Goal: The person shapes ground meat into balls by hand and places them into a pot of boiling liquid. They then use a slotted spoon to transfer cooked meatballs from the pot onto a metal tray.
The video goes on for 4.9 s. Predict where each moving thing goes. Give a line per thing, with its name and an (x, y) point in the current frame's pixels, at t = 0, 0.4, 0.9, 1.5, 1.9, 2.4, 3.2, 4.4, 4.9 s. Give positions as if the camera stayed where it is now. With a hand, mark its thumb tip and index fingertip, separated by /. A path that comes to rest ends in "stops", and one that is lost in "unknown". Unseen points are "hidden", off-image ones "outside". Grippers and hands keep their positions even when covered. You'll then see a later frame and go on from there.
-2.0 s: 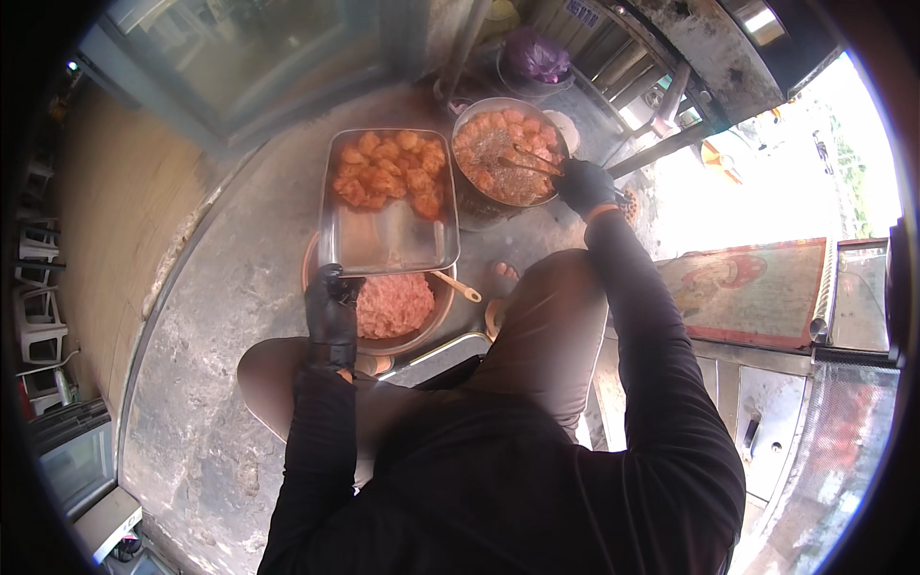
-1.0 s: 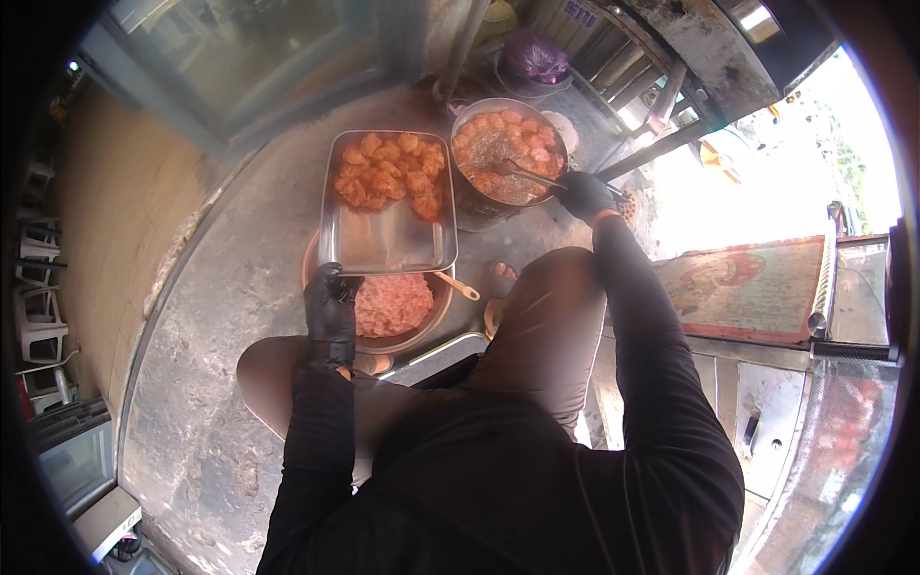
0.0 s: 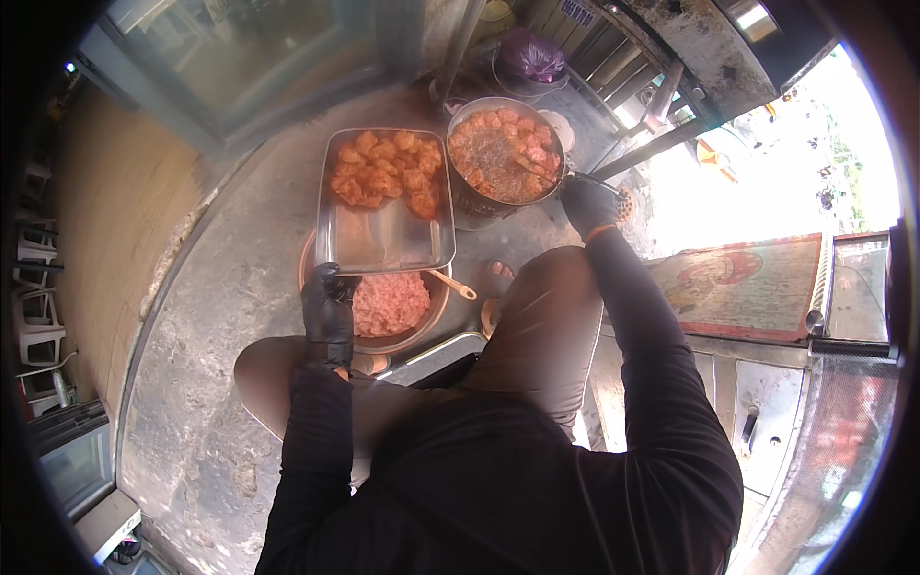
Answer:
metal tongs: (540, 172) (544, 175) (543, 174) (540, 155) (545, 173) (513, 156) (505, 141) (520, 156) (498, 141)
right hand: (565, 192)/(571, 193) (572, 194)/(571, 192) (568, 194)/(572, 188) (562, 169)/(563, 171) (571, 190)/(572, 187) (536, 171)/(545, 169) (522, 154)/(514, 160) (537, 174)/(539, 180) (512, 157)/(523, 160)

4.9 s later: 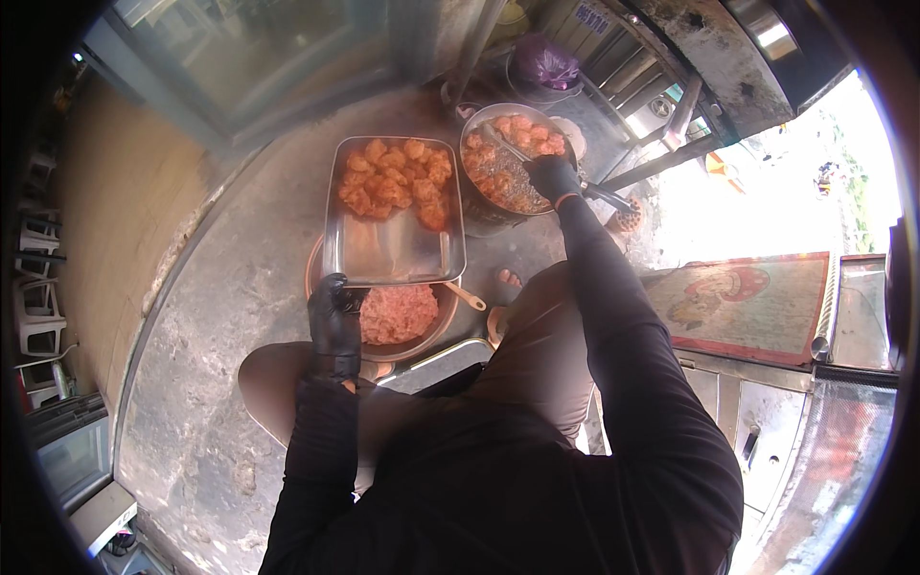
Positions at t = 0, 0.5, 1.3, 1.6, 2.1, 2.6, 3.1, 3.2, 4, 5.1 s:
metal tongs: (510, 148) (525, 153) (524, 153) (526, 158) (537, 166) (495, 178) (506, 146) (508, 150) (512, 159) (541, 165)
fried meatball: hidden hidden hidden hidden hidden hidden (478, 142) (478, 145) (395, 234) (384, 238)
right hand: (525, 165)/(535, 169) (531, 166)/(542, 165) (543, 182)/(533, 175) (548, 177)/(540, 182) (570, 201)/(560, 186) (540, 203)/(535, 190) (529, 162)/(535, 161) (531, 162)/(536, 161) (559, 187)/(553, 177) (565, 178)/(566, 175)

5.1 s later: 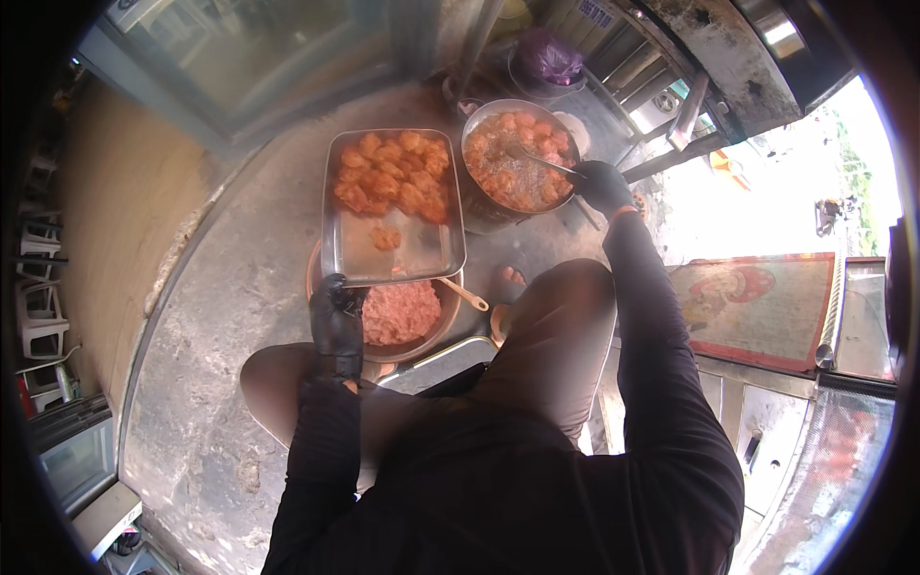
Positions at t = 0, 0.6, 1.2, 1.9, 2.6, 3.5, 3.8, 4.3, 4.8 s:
metal tongs: (545, 162) (579, 188) (565, 195) (548, 189) (537, 164) (546, 163) (532, 157) (538, 147) (525, 140)
right hand: (569, 175)/(570, 172) (606, 200)/(607, 201) (593, 200)/(594, 203) (570, 205)/(565, 210) (554, 179)/(560, 177) (560, 173)/(555, 179) (551, 170)/(544, 172) (553, 169)/(556, 169) (540, 157)/(545, 155)

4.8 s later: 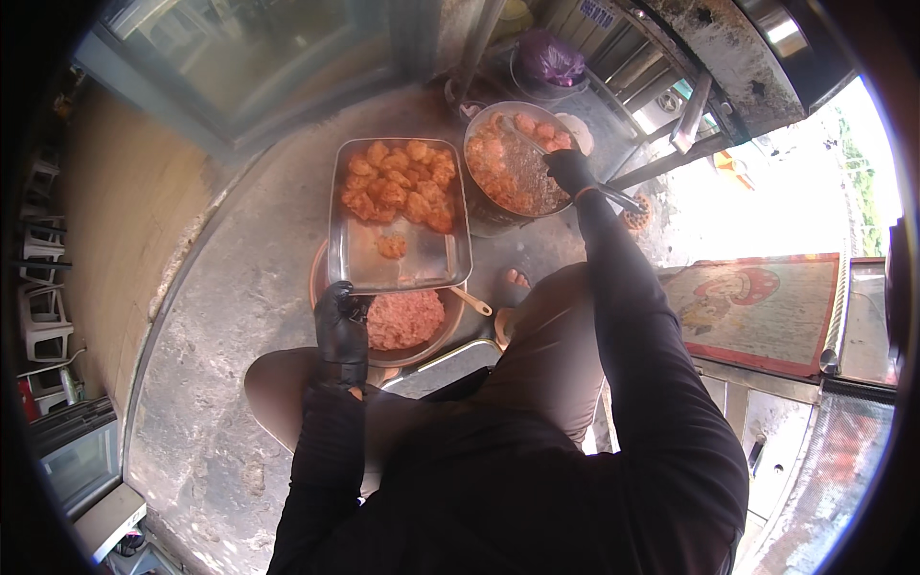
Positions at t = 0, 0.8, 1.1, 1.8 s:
metal tongs: (528, 142) (521, 139) (530, 131) (547, 153)
right hand: (544, 160)/(548, 157) (539, 158)/(548, 155) (546, 157)/(552, 152) (564, 160)/(560, 170)

